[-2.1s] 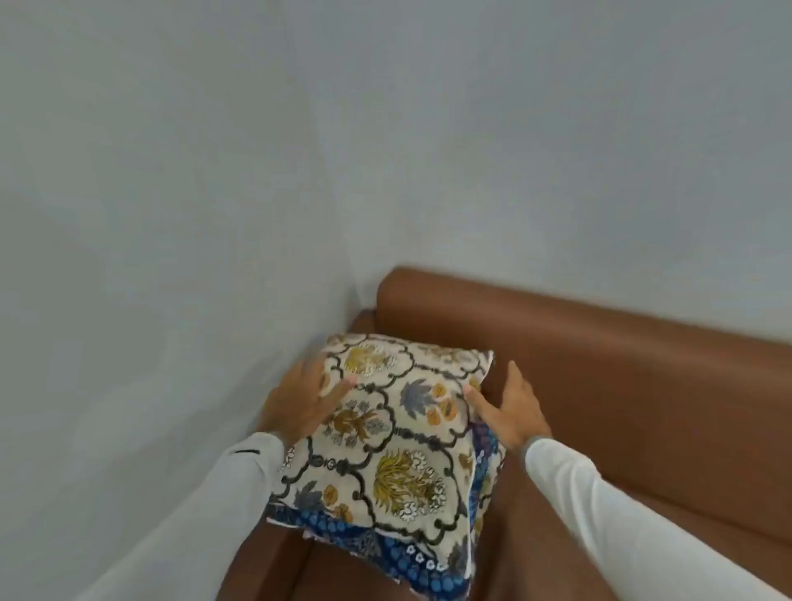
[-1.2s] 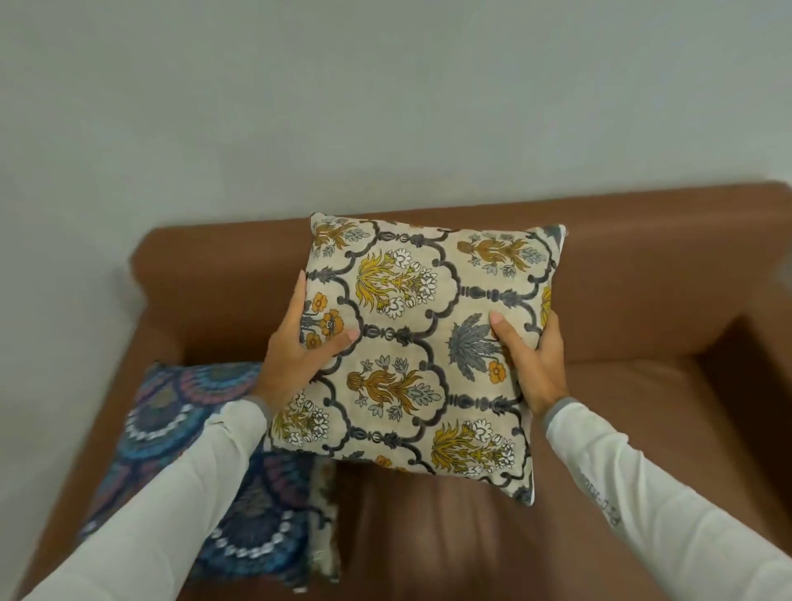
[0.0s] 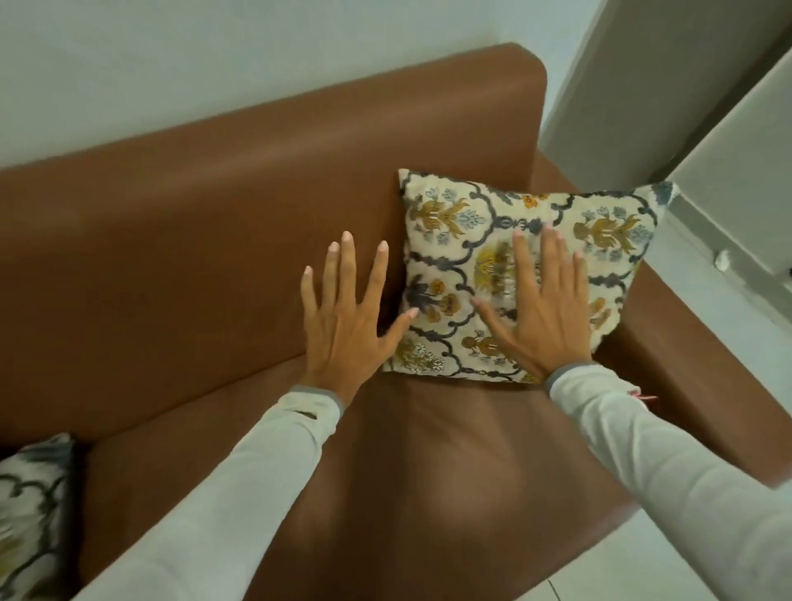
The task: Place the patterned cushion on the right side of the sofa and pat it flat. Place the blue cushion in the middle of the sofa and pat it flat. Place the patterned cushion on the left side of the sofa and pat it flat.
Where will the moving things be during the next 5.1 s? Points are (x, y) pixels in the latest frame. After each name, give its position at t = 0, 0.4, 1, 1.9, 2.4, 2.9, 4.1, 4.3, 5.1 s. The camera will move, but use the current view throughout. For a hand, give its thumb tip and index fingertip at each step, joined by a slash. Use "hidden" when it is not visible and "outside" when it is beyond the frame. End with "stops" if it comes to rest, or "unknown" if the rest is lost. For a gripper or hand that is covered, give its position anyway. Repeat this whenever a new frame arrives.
blue fan-patterned cushion: outside outside outside (215, 389) (220, 384) (229, 358) (229, 358) (229, 358) (258, 365)
cream floral patterned cushion: (31, 527) (31, 527) (31, 527) (31, 527) (31, 527) (31, 527) outside outside outside
left hand: (410, 305)/(376, 246) (38, 428)/outside outside (167, 448)/(56, 403) (148, 451)/(35, 413) outside outside outside (88, 439)/(30, 412)
right hand: (476, 287)/(526, 227) (135, 363)/(156, 264) outside (229, 390)/(289, 324) (215, 388)/(276, 321) (29, 450)/(74, 329) outside outside (189, 368)/(274, 278)

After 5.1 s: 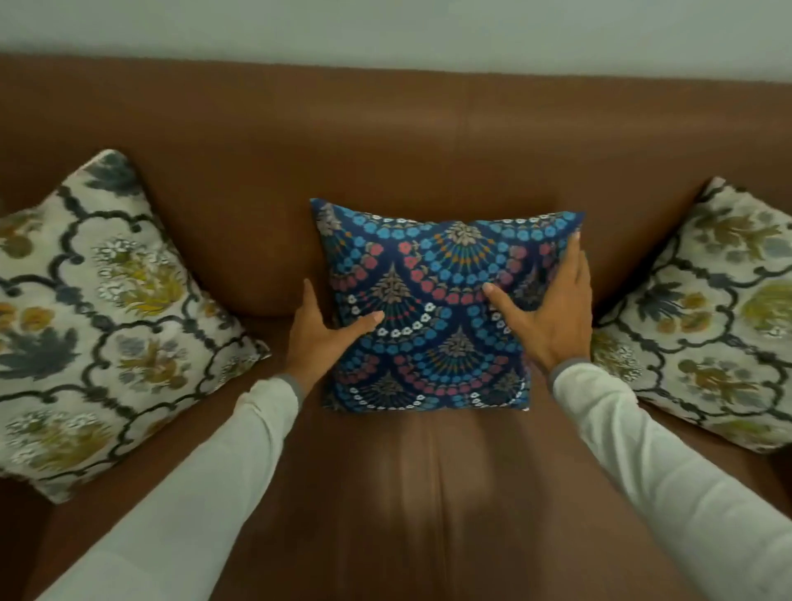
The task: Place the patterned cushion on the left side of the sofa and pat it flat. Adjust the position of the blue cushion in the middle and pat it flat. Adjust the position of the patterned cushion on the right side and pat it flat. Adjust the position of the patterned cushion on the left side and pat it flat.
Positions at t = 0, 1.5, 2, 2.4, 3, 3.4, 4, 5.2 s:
cream floral patterned cushion: (718, 316) (718, 316) (718, 316) (697, 320) (770, 326) outside outside hidden
blue fan-patterned cushion: (439, 310) (428, 302) (416, 282) stops
cream floral patterned cushion: (99, 328) (99, 328) (99, 328) (99, 328) (99, 328) (99, 328) (99, 328) (57, 335)
left hand: (387, 311)/(315, 273) (396, 309)/(323, 247) (643, 327)/(624, 269) (757, 332)/(690, 267) (790, 312)/(737, 259) outside (777, 272)/(780, 194) outside
right hand: (481, 285)/(572, 236) (492, 297)/(537, 262) (758, 330)/outside outside outside outside outside (96, 343)/(149, 259)

